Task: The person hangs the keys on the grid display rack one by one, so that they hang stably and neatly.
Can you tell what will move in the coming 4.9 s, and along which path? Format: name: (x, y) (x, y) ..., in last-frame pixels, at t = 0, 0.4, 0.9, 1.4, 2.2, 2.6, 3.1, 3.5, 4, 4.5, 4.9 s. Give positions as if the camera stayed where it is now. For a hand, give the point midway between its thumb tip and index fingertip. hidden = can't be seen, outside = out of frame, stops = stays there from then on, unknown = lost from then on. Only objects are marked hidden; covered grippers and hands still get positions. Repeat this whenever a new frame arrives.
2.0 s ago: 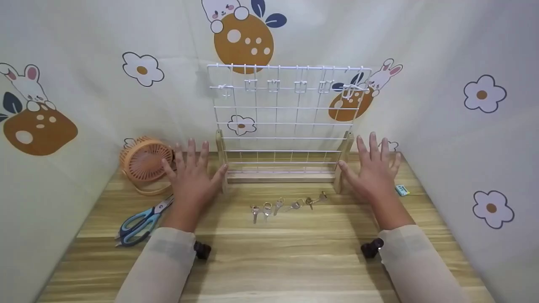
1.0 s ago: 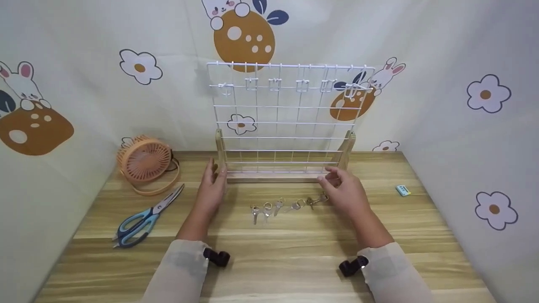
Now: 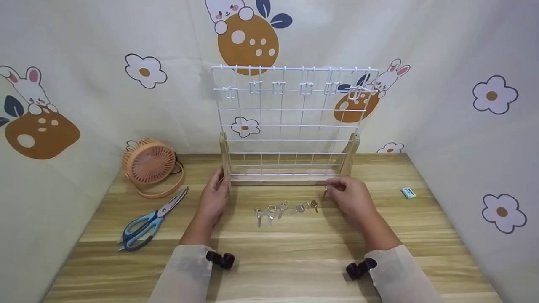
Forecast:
brass-toned key on a ring: (326, 192) (299, 175) (237, 124) (228, 109) (233, 102) stops
small key on a ring: (314, 205) (314, 205) (314, 205) (314, 205) (314, 205) (314, 205) (314, 206) (315, 205) (316, 201) (299, 165) (269, 119)
right hand: (323, 189) (296, 170) (237, 112) (223, 97) (292, 163) (306, 190) (309, 204) (310, 206) (312, 196) (294, 161) (266, 115)

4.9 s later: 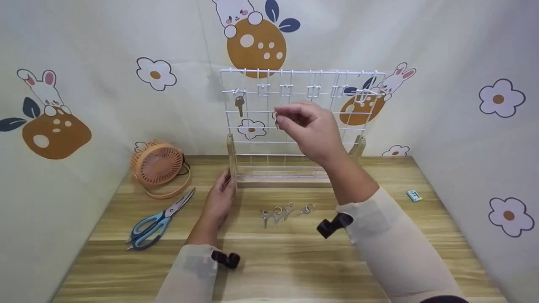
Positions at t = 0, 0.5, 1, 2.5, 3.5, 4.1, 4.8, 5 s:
small key on a ring: (276, 121) (262, 101) (261, 100) (261, 95) stops
large silver key on a ring: (305, 210) (305, 210) (305, 210) (305, 210) (307, 211) (303, 189) (289, 110) (283, 105)
right hand: (274, 118) (261, 93) (261, 96) (307, 195) (307, 209) (301, 182) (292, 99) (288, 92)

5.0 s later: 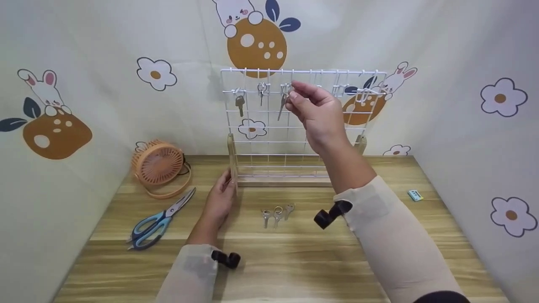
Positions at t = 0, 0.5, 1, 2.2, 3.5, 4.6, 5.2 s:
large silver key on a ring: (289, 210) (289, 210) (289, 210) (288, 210) (317, 112) (312, 99) (312, 99)
right hand: (288, 92) (289, 111) (293, 170) (288, 208) (319, 102) (299, 140) (270, 189)

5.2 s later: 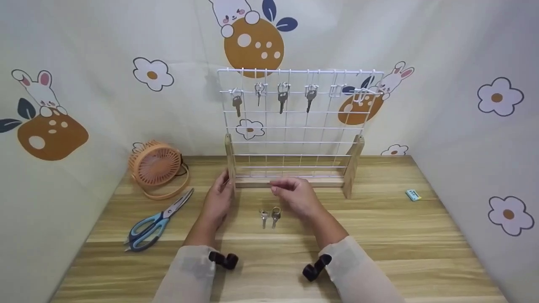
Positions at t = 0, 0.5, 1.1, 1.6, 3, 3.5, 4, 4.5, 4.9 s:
silver key on a wide ring: (275, 217) (275, 217) (276, 216) (289, 180) (335, 100) stops
right hand: (268, 189) (271, 206) (272, 212) (290, 171) (330, 111) (272, 168) (260, 190) (257, 210) (258, 208)

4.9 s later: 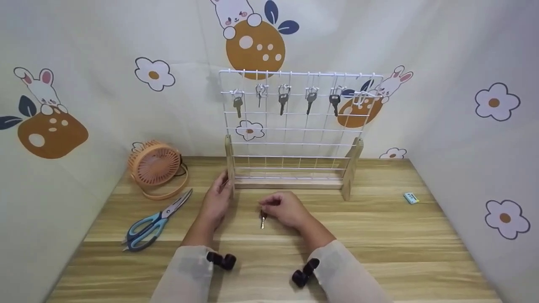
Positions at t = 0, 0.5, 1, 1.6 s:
silver key on a small ring: (263, 219) (272, 182) (361, 130) (372, 114)
right hand: (257, 209) (272, 176) (364, 115) (377, 98)

